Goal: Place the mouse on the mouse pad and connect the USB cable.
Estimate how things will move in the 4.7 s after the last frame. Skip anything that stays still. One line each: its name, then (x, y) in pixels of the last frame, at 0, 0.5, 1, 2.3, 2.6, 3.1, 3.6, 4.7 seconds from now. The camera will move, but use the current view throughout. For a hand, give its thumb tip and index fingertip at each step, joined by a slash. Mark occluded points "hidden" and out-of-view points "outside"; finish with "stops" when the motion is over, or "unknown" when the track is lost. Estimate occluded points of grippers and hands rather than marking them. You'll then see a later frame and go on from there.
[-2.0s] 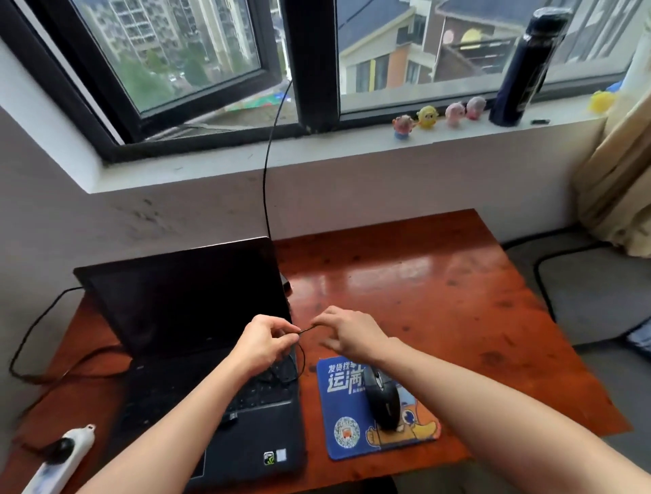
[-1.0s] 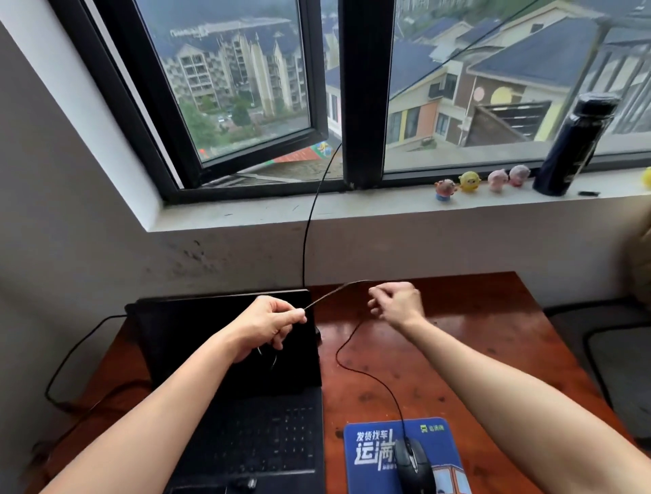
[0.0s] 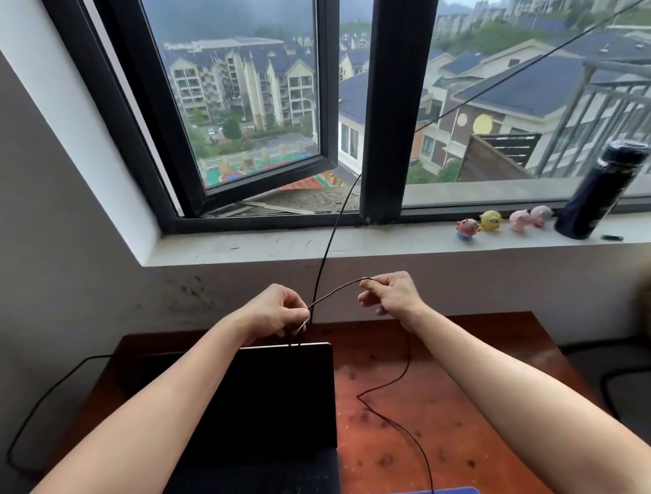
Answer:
black USB mouse cable: (336, 290) (326, 268) (311, 263) (340, 302) (350, 340) (374, 390) (372, 417) (368, 422)
left hand: (306, 315)/(307, 321) (263, 289)/(265, 287) (290, 280)/(293, 291) (282, 274)/(283, 273) (254, 309)/(258, 307) (281, 336)/(276, 316) outside outside
right hand: (362, 282)/(359, 289) (380, 269)/(376, 277) (318, 289)/(311, 251) (376, 333)/(376, 340) (416, 380)/(427, 397) (404, 394)/(405, 405) (382, 492)/(385, 488) outside/(359, 489)

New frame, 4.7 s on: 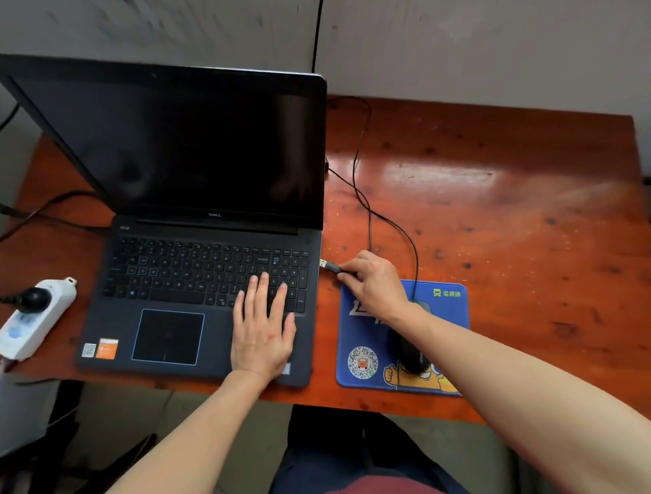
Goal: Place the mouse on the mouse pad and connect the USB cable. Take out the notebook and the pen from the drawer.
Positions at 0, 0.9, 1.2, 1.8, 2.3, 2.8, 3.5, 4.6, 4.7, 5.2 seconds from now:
black USB mouse cable: (361, 199) (355, 209) (348, 222) (254, 474) hidden hidden hidden hidden hidden hidden
left hand: (288, 314)/(278, 287) (287, 312)/(279, 286) (283, 325)/(277, 297) outside outside unknown
right hand: (341, 273)/(339, 269) (329, 262)/(325, 253) (337, 276)/(327, 265) outside outside unknown

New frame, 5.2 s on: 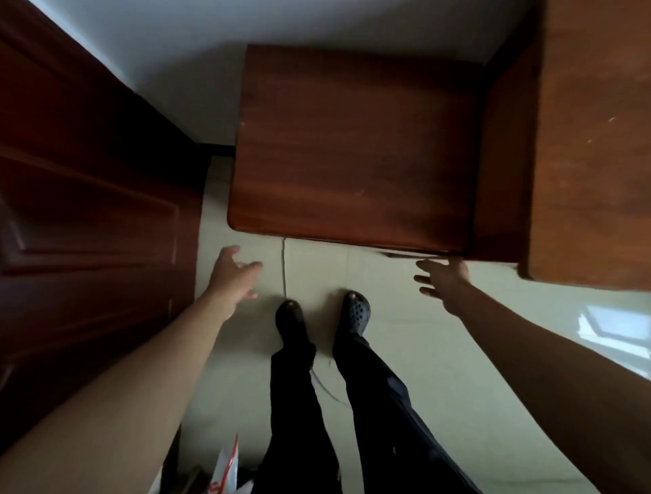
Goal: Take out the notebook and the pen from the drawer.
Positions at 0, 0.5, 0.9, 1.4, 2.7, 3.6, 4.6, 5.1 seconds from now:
wooden drawer: (346, 244) (343, 248) (341, 259) (341, 268) (338, 272) (342, 262) stops
gray ring-bound notebook: hidden hidden (325, 249) (325, 249) (315, 252) (293, 314) (264, 334) (248, 330)
black and clear pen: hidden hidden (382, 255) (382, 255) (382, 255) (390, 260) (398, 329) (378, 287)
left hand: (260, 265)/(241, 248) (276, 243)/(259, 234) (275, 260)/(263, 256) (281, 281)/(273, 276) (311, 288)/(308, 277) (273, 310)/(279, 308) (241, 332)/(245, 325) (223, 333)/(225, 320)
right hand: (419, 264)/(433, 254) (419, 273)/(431, 255) (439, 295)/(430, 280) (411, 300)/(424, 293) (356, 235)/(374, 252) (396, 270)/(403, 276) (376, 314)/(373, 328) (358, 284)/(353, 286)

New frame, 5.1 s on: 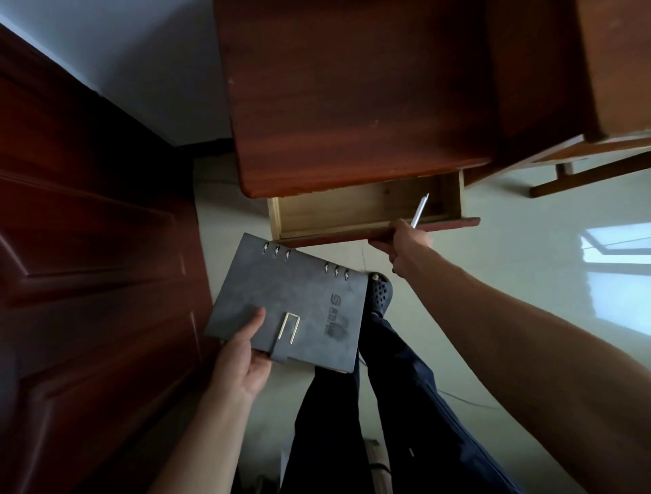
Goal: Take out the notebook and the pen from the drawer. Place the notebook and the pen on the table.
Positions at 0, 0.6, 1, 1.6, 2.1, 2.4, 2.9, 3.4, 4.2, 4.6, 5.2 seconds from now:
wooden drawer: (368, 212) (359, 191) (357, 191) hidden hidden hidden hidden hidden hidden hidden hidden
gray ring-bound notebook: (291, 303) (293, 280) (294, 288) outside outside outside outside hidden hidden hidden hidden
black and clear pen: (413, 224) (407, 198) (422, 214) outside outside outside outside outside outside outside outside
left hand: (268, 308)/(264, 297) (267, 282)/(264, 274) (269, 288)/(264, 276) outside/(638, 226) outside outside outside unknown
right hand: (391, 228)/(384, 233) (379, 197)/(380, 184) (405, 215)/(395, 215) outside outside outside outside outside outside outside outside

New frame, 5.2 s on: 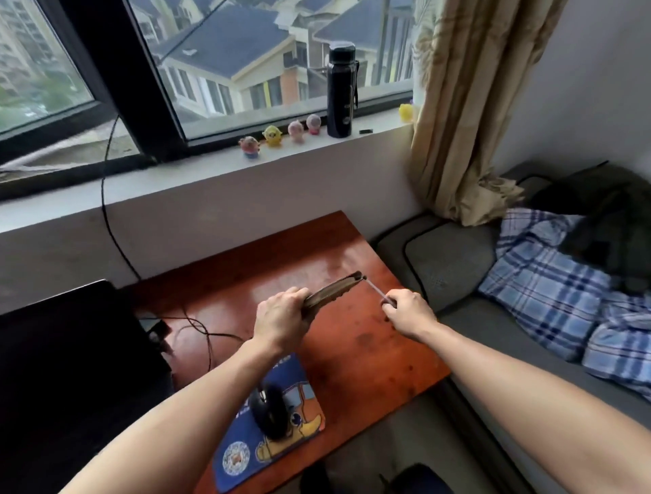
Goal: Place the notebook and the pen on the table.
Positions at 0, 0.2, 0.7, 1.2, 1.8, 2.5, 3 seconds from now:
gray ring-bound notebook: (317, 298) (317, 293) (328, 311) (342, 318) (349, 321) (355, 332) (356, 333)
black and clear pen: (384, 295) (379, 281) (377, 290) (365, 274) (394, 301) (383, 310) (386, 317)
left hand: (319, 306)/(309, 301) (318, 283)/(310, 280) (291, 294)/(296, 298) (330, 352)/(329, 352) (325, 328)/(308, 314) (353, 362)/(320, 348) (354, 361)/(318, 345)
right hand: (385, 306)/(385, 310) (377, 290)/(380, 299) (358, 294)/(372, 305) (360, 286)/(355, 279) (382, 309)/(386, 313) (386, 316)/(386, 314) (392, 327)/(390, 320)

